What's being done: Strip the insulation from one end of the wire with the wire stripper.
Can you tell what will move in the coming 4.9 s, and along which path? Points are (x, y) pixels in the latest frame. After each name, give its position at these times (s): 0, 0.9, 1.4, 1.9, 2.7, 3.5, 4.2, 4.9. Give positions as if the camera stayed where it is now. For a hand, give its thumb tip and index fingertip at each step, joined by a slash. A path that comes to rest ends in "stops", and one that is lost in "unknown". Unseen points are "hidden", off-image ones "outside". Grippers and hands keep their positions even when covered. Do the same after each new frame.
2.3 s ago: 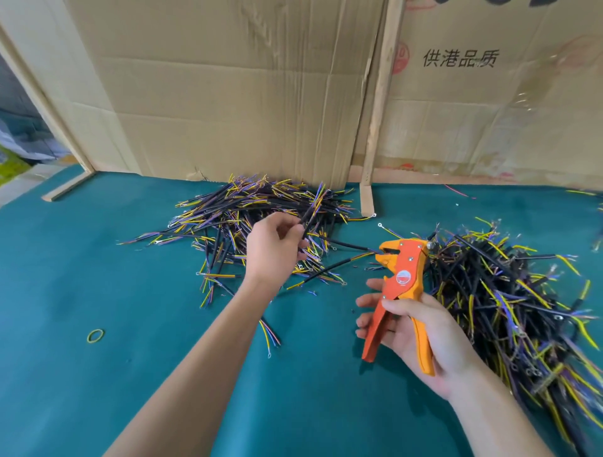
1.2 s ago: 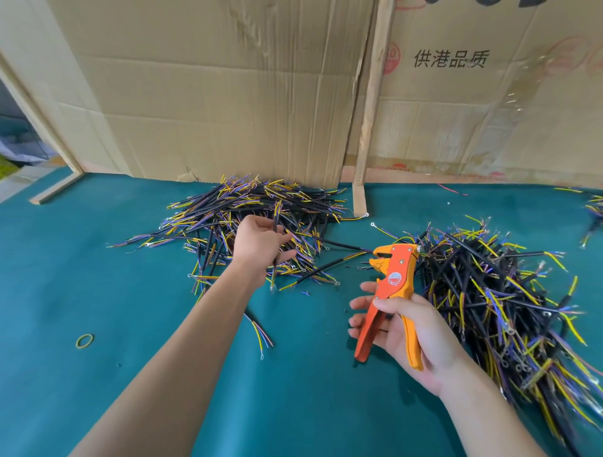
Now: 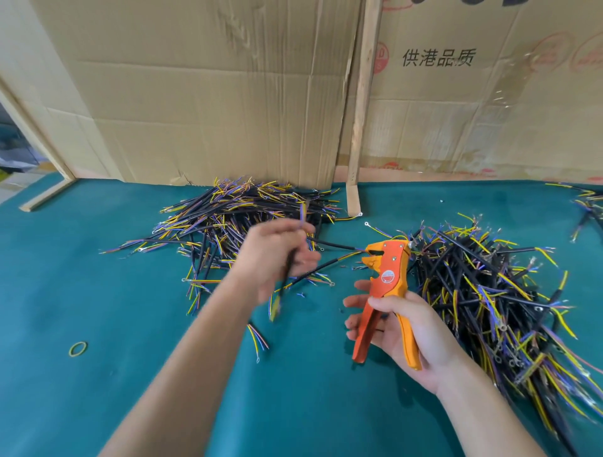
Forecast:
orange wire stripper: (388, 285) (385, 283) (397, 280) (390, 282) (369, 303) (369, 304) (369, 304) (377, 294)
black wire with colored leads: (289, 262) (337, 305) (340, 288) (332, 283) (308, 284) stops
left hand: (301, 239)/(311, 234) (343, 292)/(346, 279) (337, 293)/(350, 276) (333, 282)/(338, 281) (312, 275)/(320, 277) (311, 276)/(319, 274) (311, 275)/(318, 273) (315, 281)/(322, 276)
right hand: (368, 303)/(353, 288) (365, 303)/(346, 278) (381, 299)/(355, 271) (373, 299)/(350, 278) (344, 320)/(331, 316) (341, 319)/(345, 320) (342, 323)/(347, 325) (348, 312)/(352, 311)

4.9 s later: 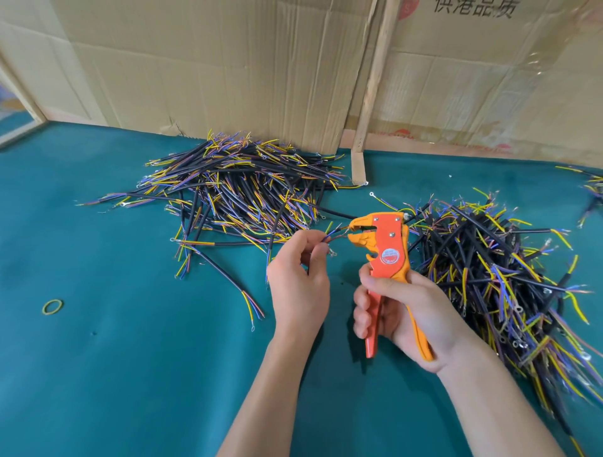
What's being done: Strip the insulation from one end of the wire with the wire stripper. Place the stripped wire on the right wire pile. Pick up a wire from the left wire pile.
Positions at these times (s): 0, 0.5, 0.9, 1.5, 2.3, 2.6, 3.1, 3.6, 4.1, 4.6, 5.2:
orange wire stripper: (389, 266) (376, 278) (380, 275) (380, 276) (380, 275) (386, 270) (399, 263) (392, 262) (393, 262) (399, 259) (480, 243)
black wire with colored leads: (310, 253) (308, 256) (308, 257) (308, 257) (309, 258) (312, 259) (367, 239) hidden hidden hidden hidden
black wire with colored leads: hidden hidden hidden hidden hidden hidden hidden hidden hidden (345, 235) (385, 263)
left hand: (318, 249)/(328, 244) (317, 247)/(326, 243) (317, 248)/(326, 244) (317, 250)/(325, 245) (318, 249)/(326, 245) (324, 250)/(330, 246) (357, 219)/(371, 204) (300, 176)/(290, 170) (252, 194)/(249, 203) (330, 292)/(331, 307) (342, 311)/(346, 306)
right hand: (357, 283)/(359, 282) (348, 311)/(347, 297) (348, 301)/(354, 297) (348, 297)/(357, 300) (346, 299)/(358, 301) (345, 288)/(384, 298) (369, 276)/(362, 266) (368, 280)/(350, 264) (370, 276)/(350, 262) (380, 272)/(349, 260) (477, 243)/(407, 214)

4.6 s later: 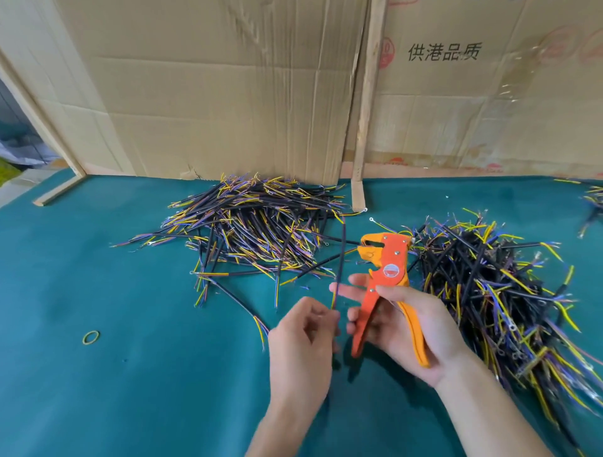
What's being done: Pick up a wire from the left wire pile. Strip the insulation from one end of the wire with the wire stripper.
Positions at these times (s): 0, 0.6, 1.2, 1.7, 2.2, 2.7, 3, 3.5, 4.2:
orange wire stripper: (389, 280) (454, 262) (446, 264) (440, 265) (427, 267) (429, 267) (427, 268) (407, 276) (391, 283)
black wire with colored leads: (341, 261) (377, 285) (381, 287) (386, 289) (380, 280) (384, 286) (361, 292) (341, 305) (332, 297)
left hand: (331, 314)/(332, 328) (343, 332)/(345, 327) (354, 349)/(353, 335) (346, 295)/(351, 305) (365, 230)/(361, 242) (366, 252)/(366, 272) (360, 247)/(355, 265) (345, 270)/(364, 290) (333, 273)/(349, 282)
right hand: (370, 293)/(346, 284) (449, 262)/(392, 239) (441, 265)/(384, 242) (430, 268)/(378, 244) (410, 272)/(366, 248) (422, 266)/(367, 246) (420, 269)/(363, 247) (397, 283)/(349, 261) (376, 293)/(346, 270)

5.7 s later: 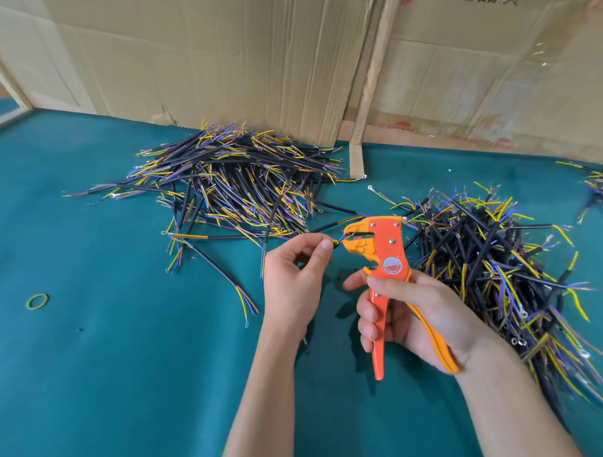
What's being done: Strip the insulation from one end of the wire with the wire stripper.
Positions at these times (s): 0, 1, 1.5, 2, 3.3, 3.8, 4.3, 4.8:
orange wire stripper: (391, 275) (386, 277) (385, 278) (388, 279) (391, 284) (390, 283) (387, 271) (410, 255)
left hand: (327, 240)/(334, 244) (325, 246)/(345, 232) (326, 238)/(328, 239) (330, 256)/(333, 258) (330, 260)/(331, 259) (330, 261)/(331, 260) (317, 246)/(314, 231) (329, 240)/(337, 257)
right hand: (363, 282)/(342, 290) (358, 285)/(342, 294) (357, 289)/(340, 293) (364, 296)/(344, 293) (361, 310)/(357, 307) (357, 302)/(372, 309) (348, 293)/(357, 290) (374, 271)/(362, 244)

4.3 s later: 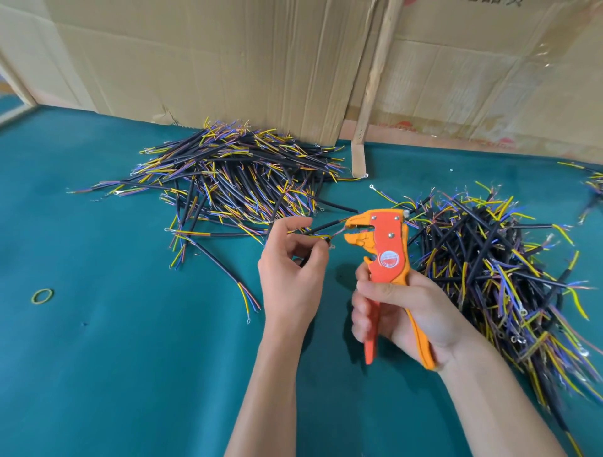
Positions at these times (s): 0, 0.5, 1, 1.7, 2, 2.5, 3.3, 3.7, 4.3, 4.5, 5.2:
orange wire stripper: (388, 269) (411, 253) (405, 255) (426, 253) (425, 253) (425, 253) (410, 255) (408, 254) (381, 266) (383, 265) (379, 264)
black wire with colored leads: (305, 260) (315, 261) (330, 268) (337, 272) (337, 270) (333, 269) (326, 261) (321, 260) (320, 256) (319, 256) (312, 260)
left hand: (319, 244)/(316, 229) (331, 238)/(339, 255) (348, 264)/(361, 262) (363, 267)/(365, 263) (378, 258)/(368, 272) (365, 262)/(363, 263) (359, 249)/(358, 251) (352, 249)/(357, 251) (344, 226)/(357, 250) (347, 234)/(358, 255) (334, 242)/(332, 250)
right hand: (350, 290)/(358, 288) (376, 268)/(363, 242) (371, 272)/(365, 250) (383, 262)/(391, 245) (382, 263)/(390, 245) (382, 263)/(389, 247) (369, 261)/(377, 241) (370, 262)/(371, 242) (350, 273)/(349, 249) (352, 275)/(350, 247) (365, 282)/(350, 252)

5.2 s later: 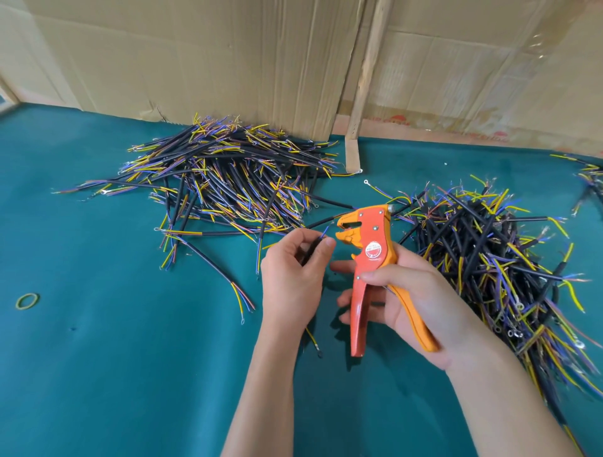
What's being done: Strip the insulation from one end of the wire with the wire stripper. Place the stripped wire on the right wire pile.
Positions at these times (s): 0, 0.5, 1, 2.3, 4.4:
orange wire stripper: (374, 261) (382, 264) (381, 267) (387, 266) (383, 253)
left hand: (329, 239)/(327, 247) (330, 250)/(319, 249) (328, 249)/(330, 247) (327, 248)/(331, 245) (336, 167)/(330, 167)
right hand: (360, 280)/(345, 249) (364, 276)/(355, 265) (361, 285)/(365, 272) (362, 282)/(345, 270) (354, 277)/(339, 256)

